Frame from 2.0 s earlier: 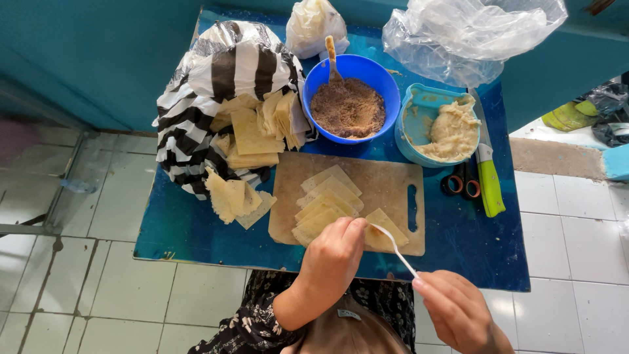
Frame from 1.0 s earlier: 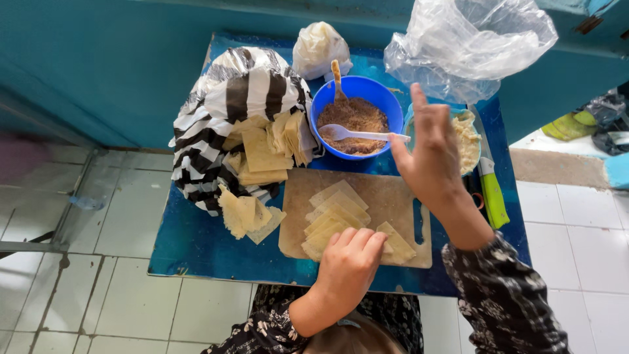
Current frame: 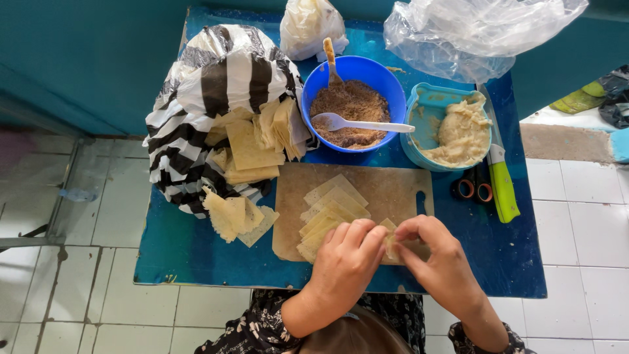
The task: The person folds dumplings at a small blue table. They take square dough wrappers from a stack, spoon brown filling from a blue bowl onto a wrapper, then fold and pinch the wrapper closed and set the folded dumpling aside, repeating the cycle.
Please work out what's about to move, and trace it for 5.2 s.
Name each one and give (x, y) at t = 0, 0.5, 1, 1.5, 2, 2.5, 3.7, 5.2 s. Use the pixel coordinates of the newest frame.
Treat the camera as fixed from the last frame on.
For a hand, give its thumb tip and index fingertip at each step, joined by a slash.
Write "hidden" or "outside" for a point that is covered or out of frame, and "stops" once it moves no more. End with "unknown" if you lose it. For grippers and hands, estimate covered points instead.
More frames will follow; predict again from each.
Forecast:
left hand: (380, 250)/(384, 232) (377, 252)/(387, 234) (377, 251)/(387, 233) (374, 260)/(378, 248) (382, 252)/(374, 246) (373, 252)/(375, 243) (378, 256)/(389, 239) (329, 231)/(322, 203)
right hand: (401, 246)/(401, 235) (411, 259)/(402, 240) (400, 257)/(398, 245) (393, 250)/(401, 242) (392, 245)/(397, 241) (393, 253)/(395, 240) (398, 262)/(394, 241) (481, 112)/(495, 112)

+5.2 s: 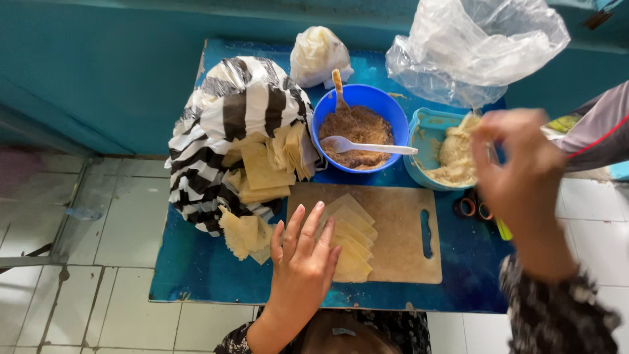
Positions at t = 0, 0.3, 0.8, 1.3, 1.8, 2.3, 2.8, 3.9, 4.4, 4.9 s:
white plastic spoon: (368, 148) (368, 148) (368, 148) (368, 148) (368, 148) (367, 145) (359, 129) (396, 132) (412, 136) (460, 247)
square dough wrapper: (351, 263) (351, 263) (348, 262) (343, 263) (386, 258) (395, 254) (399, 254) (401, 255) (398, 256) (395, 254)
left hand: (336, 248)/(330, 221) (324, 242)/(321, 220) (335, 248)/(329, 244) (325, 248)/(322, 241) (335, 256)/(337, 241) (367, 266)/(372, 253) (377, 270)/(382, 244) (383, 274)/(387, 254) (381, 274)/(386, 253) (376, 271)/(379, 252)
right hand: (479, 135)/(492, 135) (532, 10)/(534, 0) (388, 290)/(372, 270) (389, 291)/(372, 268) (434, 281)/(416, 255) (400, 147)/(404, 133) (366, 124)/(358, 125) (420, 116)/(408, 120) (441, 124)/(428, 126) (509, 251)/(487, 247)

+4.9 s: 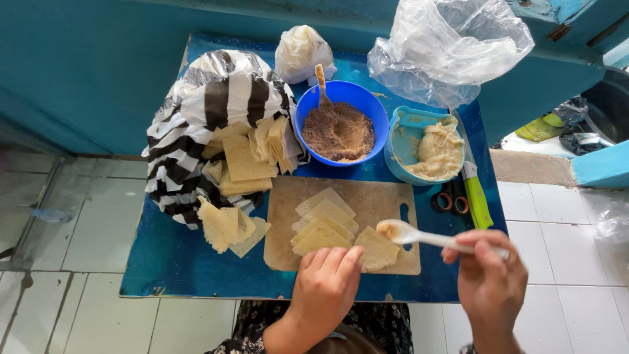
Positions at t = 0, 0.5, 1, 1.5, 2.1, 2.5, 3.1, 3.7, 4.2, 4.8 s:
white plastic spoon: (438, 240) (391, 271) (385, 158) (347, 132) stops
square dough wrapper: (376, 249) (377, 249) (376, 248) (381, 251) (372, 251) (375, 251) (372, 250) (369, 245) (366, 243) (364, 240)
left hand: (358, 266)/(361, 246) (362, 263)/(363, 244) (363, 265)/(366, 250) (365, 272)/(369, 256) (369, 270)/(367, 254) (369, 269)/(367, 249) (367, 270)/(369, 256) (368, 276)/(367, 255) (364, 274)/(365, 254) (358, 261)/(360, 257)
right hand: (485, 244)/(464, 241) (422, 310)/(415, 298) (409, 162)/(410, 156) (393, 256)/(406, 248) (383, 260)/(385, 244) (387, 264)/(391, 247) (393, 266)/(391, 256) (383, 267)/(382, 255) (379, 260)/(380, 253) (378, 257)/(376, 249)

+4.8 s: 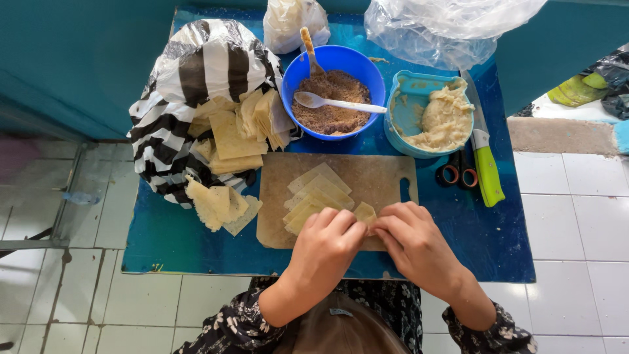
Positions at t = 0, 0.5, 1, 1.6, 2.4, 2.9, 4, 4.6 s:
square dough wrapper: (365, 216) (375, 221) (377, 218) (374, 218) (376, 216) (378, 221) (379, 214) (374, 206)
left hand: (358, 238)/(359, 234) (361, 246)/(368, 234) (371, 233)/(367, 229) (360, 237)/(364, 230) (369, 232)/(373, 218) (360, 239)/(370, 228) (363, 229)/(369, 213) (328, 213)/(336, 177)
right hand: (379, 234)/(377, 226) (382, 243)/(387, 235) (382, 242)/(382, 232) (382, 240)/(379, 230) (382, 236)/(378, 227) (397, 240)/(395, 230) (383, 226)/(384, 212) (381, 215)/(382, 200)

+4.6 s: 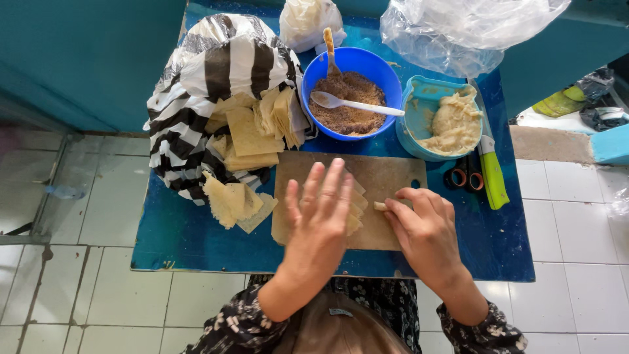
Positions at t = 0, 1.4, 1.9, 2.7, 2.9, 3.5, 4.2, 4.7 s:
white plastic spoon: (357, 105) (357, 105) (357, 105) (357, 105) (357, 105) (357, 106) (349, 94) (341, 101)
square dough wrapper: (322, 210) (322, 210) (327, 217) (373, 225) (384, 227) (392, 232) (393, 229) (386, 228)
left hand: (336, 213)/(346, 177) (323, 226)/(319, 199) (308, 216)/(307, 202) (316, 204)/(312, 200) (317, 219)/(317, 207) (373, 226)/(361, 221) (376, 229)/(375, 225) (375, 235)/(379, 218)
right hand: (388, 215)/(389, 201) (399, 198)/(387, 181) (369, 247)/(363, 230) (404, 248)/(395, 227) (416, 244)/(408, 225) (396, 110)/(402, 99) (372, 90)/(371, 85) (351, 91)/(346, 96)

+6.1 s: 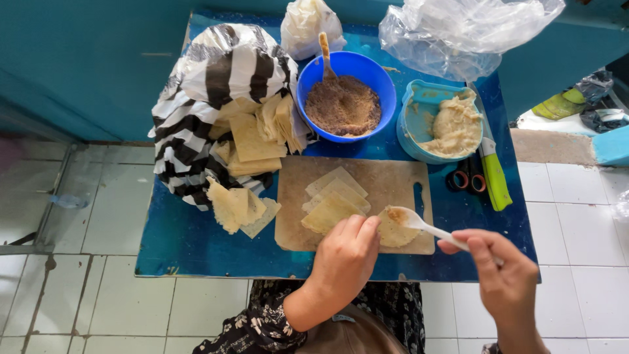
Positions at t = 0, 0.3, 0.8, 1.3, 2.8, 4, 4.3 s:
white plastic spoon: (439, 233) (416, 244) (431, 224) (348, 116) stops
square dough wrapper: (395, 229) (394, 227) (399, 228) (398, 227) (392, 227) (388, 218) (388, 217)
right hand: (474, 239)/(458, 233) (445, 276)/(444, 262) (446, 265)/(446, 252) (374, 106)/(377, 89) (401, 232)/(404, 218) (398, 235)/(399, 224) (398, 234)/(401, 227)

